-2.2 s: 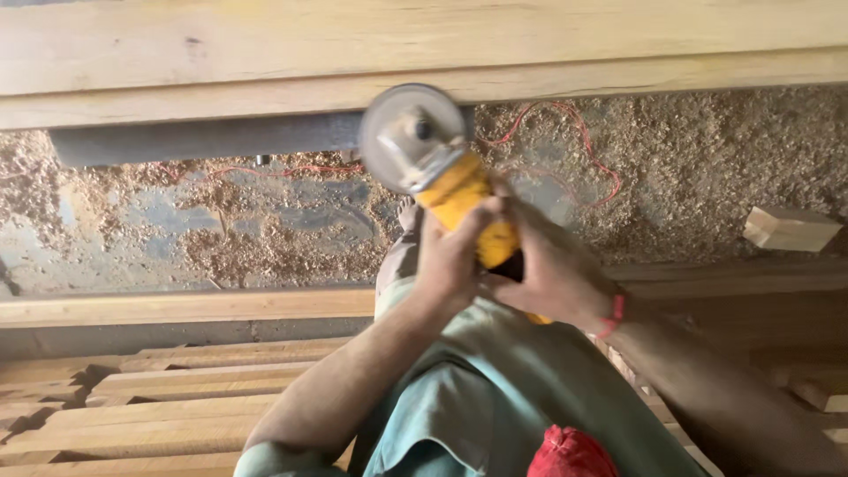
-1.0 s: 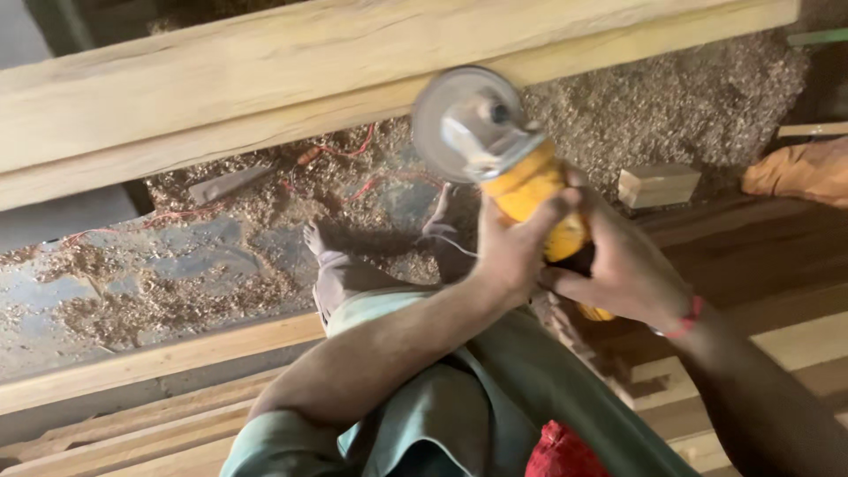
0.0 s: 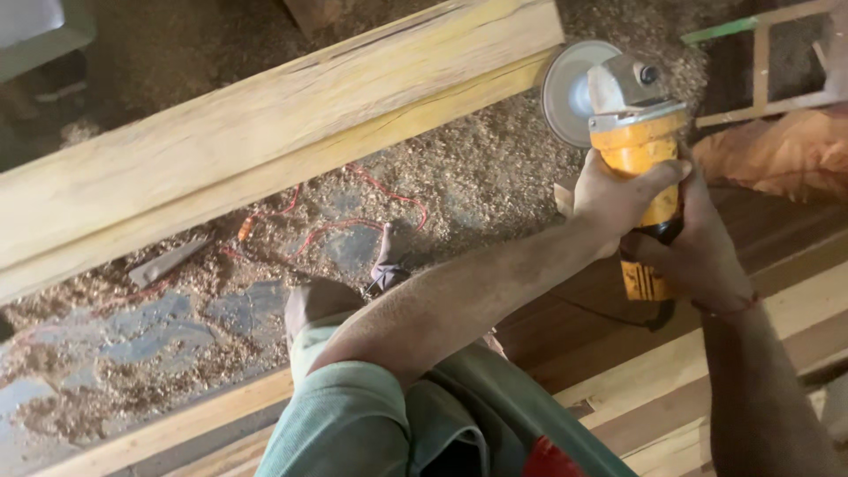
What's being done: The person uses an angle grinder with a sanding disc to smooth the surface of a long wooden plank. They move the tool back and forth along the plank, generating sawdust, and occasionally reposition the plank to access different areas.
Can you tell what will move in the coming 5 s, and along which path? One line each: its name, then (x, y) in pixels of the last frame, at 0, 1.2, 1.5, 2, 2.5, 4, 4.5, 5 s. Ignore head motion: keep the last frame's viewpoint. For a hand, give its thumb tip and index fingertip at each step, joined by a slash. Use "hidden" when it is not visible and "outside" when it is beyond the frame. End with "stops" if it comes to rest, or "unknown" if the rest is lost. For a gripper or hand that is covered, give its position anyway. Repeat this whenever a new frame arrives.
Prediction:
yellow angle grinder with sanding disc: (633, 148) (367, 231) (502, 195) (634, 157) (444, 216) (351, 270) (555, 205) (596, 189)
left hand: (681, 166)/(652, 146) (406, 249)/(399, 221) (544, 216)/(525, 188) (679, 184)/(635, 156) (487, 233)/(470, 206) (382, 291)/(374, 258) (598, 232)/(580, 200) (639, 215)/(610, 184)
right hand: (623, 242)/(656, 156) (394, 316)/(399, 217) (519, 284)/(545, 185) (610, 247)/(659, 153) (471, 296)/(479, 215) (381, 350)/(387, 248) (555, 294)/(583, 207) (575, 277)/(626, 180)

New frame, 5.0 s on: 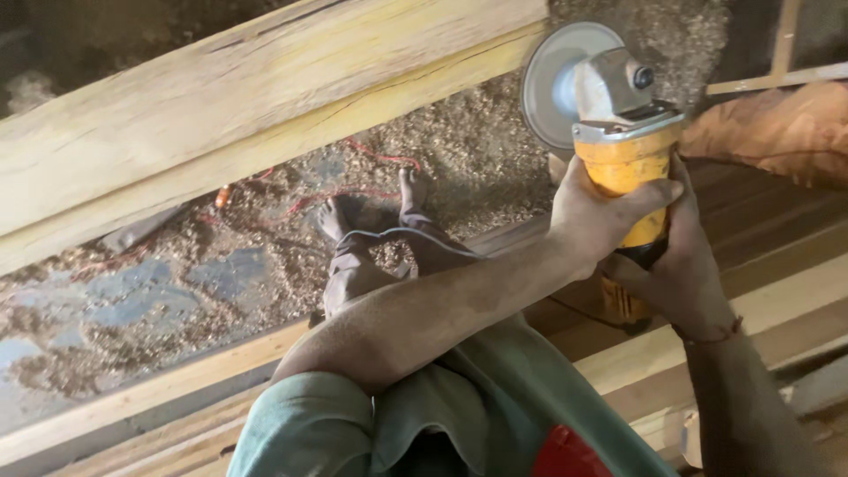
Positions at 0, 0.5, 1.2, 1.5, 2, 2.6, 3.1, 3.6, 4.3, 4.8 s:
yellow angle grinder with sanding disc: (623, 159) (332, 235) outside (64, 366) (118, 341) (273, 285) (454, 226) (635, 177) (430, 238) (351, 262)
left hand: (671, 190)/(637, 153) (379, 255)/(373, 221) (48, 385)/(70, 343) (98, 383)/(113, 339) (153, 354)/(164, 318) (306, 307)/(303, 266) (492, 256)/(476, 218) (677, 212)/(638, 179) (464, 261)/(455, 226) (393, 285)/(391, 252)
right hand: (594, 260)/(662, 149) (376, 321)/(375, 222) (96, 438)/(27, 342) (114, 433)/(83, 332) (166, 404)/(133, 310) (309, 352)/(297, 257) (472, 301)/(487, 208) (627, 249)/(651, 171) (451, 308)/(456, 228) (390, 330)/(385, 248)

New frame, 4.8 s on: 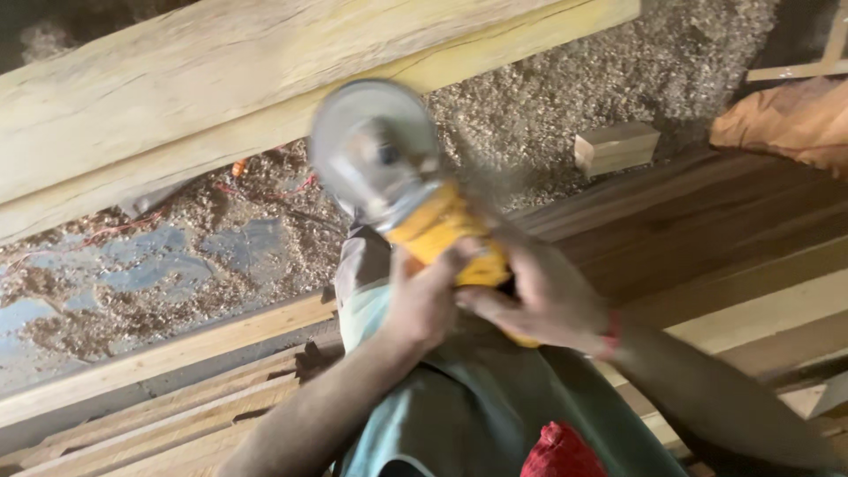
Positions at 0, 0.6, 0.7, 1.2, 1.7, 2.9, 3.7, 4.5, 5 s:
yellow angle grinder with sanding disc: (427, 219) (797, 151) (771, 157) (362, 251) (3, 362) (603, 231) (758, 190) (59, 368) (78, 364)
left hand: (473, 246)/(468, 212) (847, 193)/(797, 158) (816, 198)/(768, 161) (403, 275)/(402, 235) (44, 377)/(64, 333) (649, 272)/(626, 223) (802, 230)/(768, 197) (71, 397)/(89, 351) (117, 387)/(129, 343)
right hand: (464, 294)/(466, 206) (776, 231)/(820, 147) (753, 236)/(800, 149) (403, 326)/(398, 223) (82, 420)/(24, 327) (601, 315)/(636, 221) (736, 268)/(765, 196) (125, 429)/(120, 348) (129, 438)/(100, 340)

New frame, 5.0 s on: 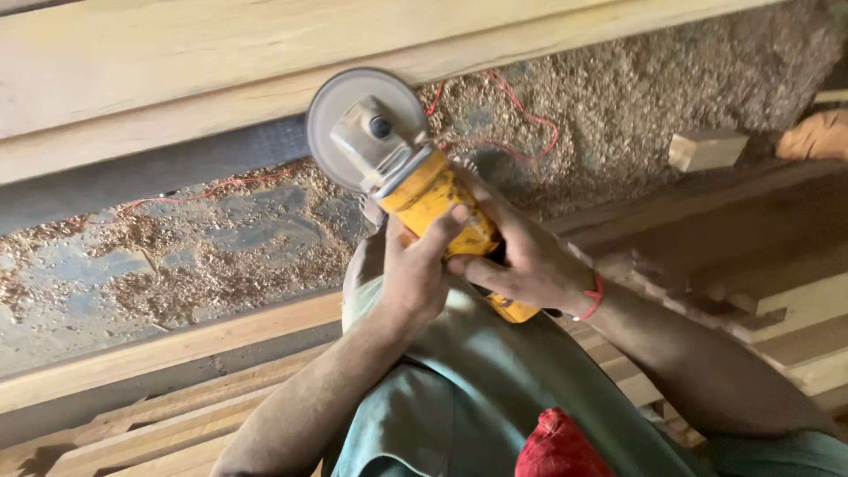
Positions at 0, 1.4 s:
yellow angle grinder with sanding disc: (419, 189) outside
left hand: (459, 212)/(452, 181) outside
right hand: (457, 266)/(456, 161) outside

